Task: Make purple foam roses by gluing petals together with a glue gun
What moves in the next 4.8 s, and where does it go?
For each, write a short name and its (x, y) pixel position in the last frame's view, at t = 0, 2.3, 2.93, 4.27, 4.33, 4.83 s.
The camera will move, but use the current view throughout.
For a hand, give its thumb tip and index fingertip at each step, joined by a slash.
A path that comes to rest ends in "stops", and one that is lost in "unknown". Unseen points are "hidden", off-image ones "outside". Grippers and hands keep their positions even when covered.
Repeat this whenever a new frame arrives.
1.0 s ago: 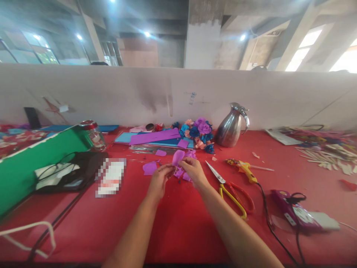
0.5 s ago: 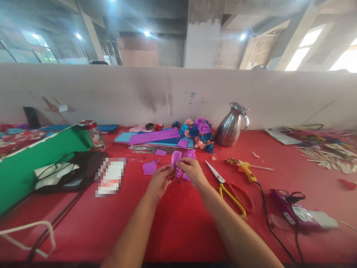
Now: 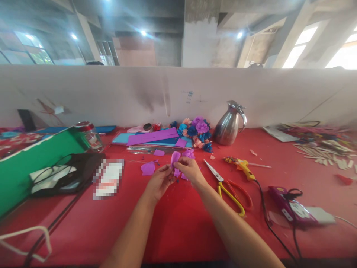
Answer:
purple foam rose bud: (175, 159) (166, 156) (168, 157) (165, 154) (166, 154) (169, 156)
right hand: (174, 163)/(176, 167) (172, 168)/(170, 167) (172, 166)/(172, 168) (249, 167)/(252, 168) (247, 167)/(251, 171) (234, 164)/(241, 169)

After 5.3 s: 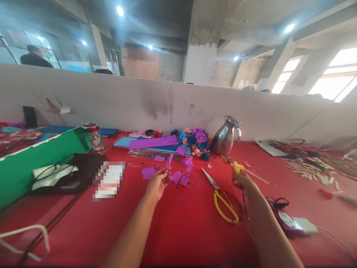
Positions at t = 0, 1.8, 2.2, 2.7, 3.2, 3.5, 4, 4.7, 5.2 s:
yellow glue gun: (236, 167) hidden (196, 168) (201, 166) (234, 172) (238, 175) stops
left hand: (168, 172)/(167, 169) (172, 172)/(170, 175) (172, 172)/(170, 174) (172, 171)/(170, 172) (171, 169)/(170, 169) (173, 168)/(170, 169) (177, 171)/(174, 173) stops

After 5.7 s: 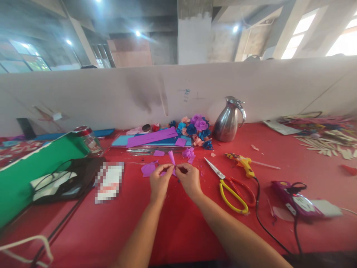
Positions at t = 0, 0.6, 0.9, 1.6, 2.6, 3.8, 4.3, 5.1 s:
right hand: (176, 168)/(174, 170) (176, 170)/(172, 171) (176, 170)/(172, 171) (175, 171)/(171, 172) (174, 170)/(172, 165) (174, 168)/(175, 163) (173, 168)/(171, 167) (174, 167)/(174, 166)

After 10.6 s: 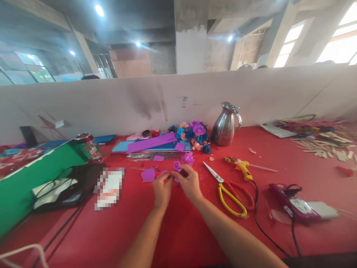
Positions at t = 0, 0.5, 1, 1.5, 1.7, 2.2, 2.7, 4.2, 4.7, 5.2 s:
purple foam rose bud: (177, 166) (177, 166) (177, 164) (176, 164) (170, 162) (148, 161) (148, 161) hidden (168, 163) (165, 161)
purple foam petal: (148, 175) (148, 175) (148, 175) (148, 175) (148, 175) hidden hidden (191, 156) (184, 160) (192, 154)
left hand: (175, 174)/(177, 173) (176, 174)/(178, 172) (177, 173)/(179, 171) (176, 173)/(178, 171) (172, 171)/(172, 170) (150, 166)/(150, 170) (148, 168)/(149, 171) unknown
right hand: (173, 172)/(175, 170) (175, 171)/(173, 173) (175, 171)/(174, 171) (175, 172)/(174, 172) (179, 173)/(179, 166) (169, 185)/(163, 182) (157, 179)/(155, 183) (193, 158)/(196, 159) (191, 157)/(193, 161) (193, 156)/(196, 156)

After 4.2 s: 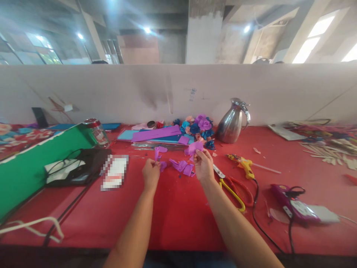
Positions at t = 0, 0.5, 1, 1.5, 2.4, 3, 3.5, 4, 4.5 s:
purple foam rose bud: hidden (171, 154) (169, 151) (163, 152) (174, 161) (170, 169) (175, 171) stops
yellow glue gun: (245, 165) (245, 165) (245, 165) (245, 165) (243, 161) (249, 169) (207, 193) (205, 193) (210, 189)
purple foam petal: (195, 148) (188, 152) (197, 147) (179, 158) (183, 181) (180, 185) stops
right hand: (196, 151)/(199, 153) (195, 150)/(196, 153) (197, 149)/(200, 149) (179, 160)/(181, 160) (240, 165)/(246, 166) (233, 174)/(234, 171) (201, 201)/(204, 206) (199, 201)/(205, 208) (203, 195)/(209, 203)

